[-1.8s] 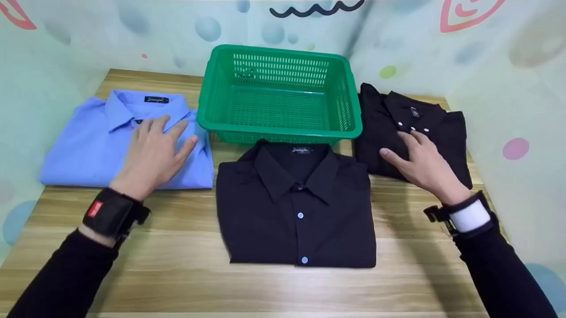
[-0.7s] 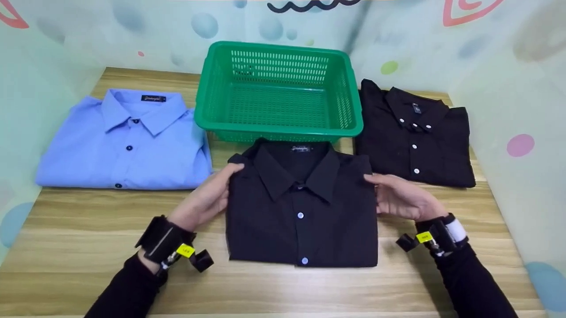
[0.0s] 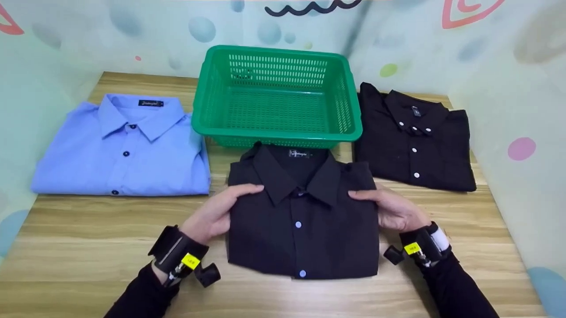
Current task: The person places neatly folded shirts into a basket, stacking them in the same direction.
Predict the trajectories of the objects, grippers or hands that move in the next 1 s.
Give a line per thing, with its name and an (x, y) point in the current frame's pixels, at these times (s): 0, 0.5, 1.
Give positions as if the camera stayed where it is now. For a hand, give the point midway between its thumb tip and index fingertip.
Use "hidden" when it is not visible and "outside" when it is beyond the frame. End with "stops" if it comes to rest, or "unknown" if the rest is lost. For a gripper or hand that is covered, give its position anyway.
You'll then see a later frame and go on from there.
right hand: (345, 188) (353, 188) (363, 183)

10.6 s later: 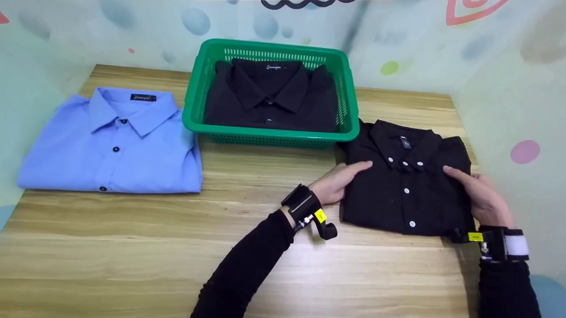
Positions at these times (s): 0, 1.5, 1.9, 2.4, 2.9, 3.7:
black shirt with button-down collar: (406, 184) (411, 176) (413, 168) (413, 162) (409, 158) hidden
left hand: (373, 161) (398, 160) (395, 149) (392, 148) (385, 133) unknown
right hand: (444, 168) (445, 159) (452, 152) stops

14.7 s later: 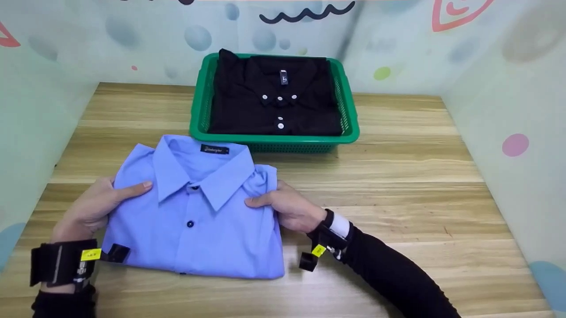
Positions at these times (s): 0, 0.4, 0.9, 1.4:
light blue folded shirt: (193, 215) (192, 211) (197, 199) hidden
left hand: (151, 180) (145, 177) (142, 169) unknown
right hand: (243, 190) (243, 186) (248, 175) unknown

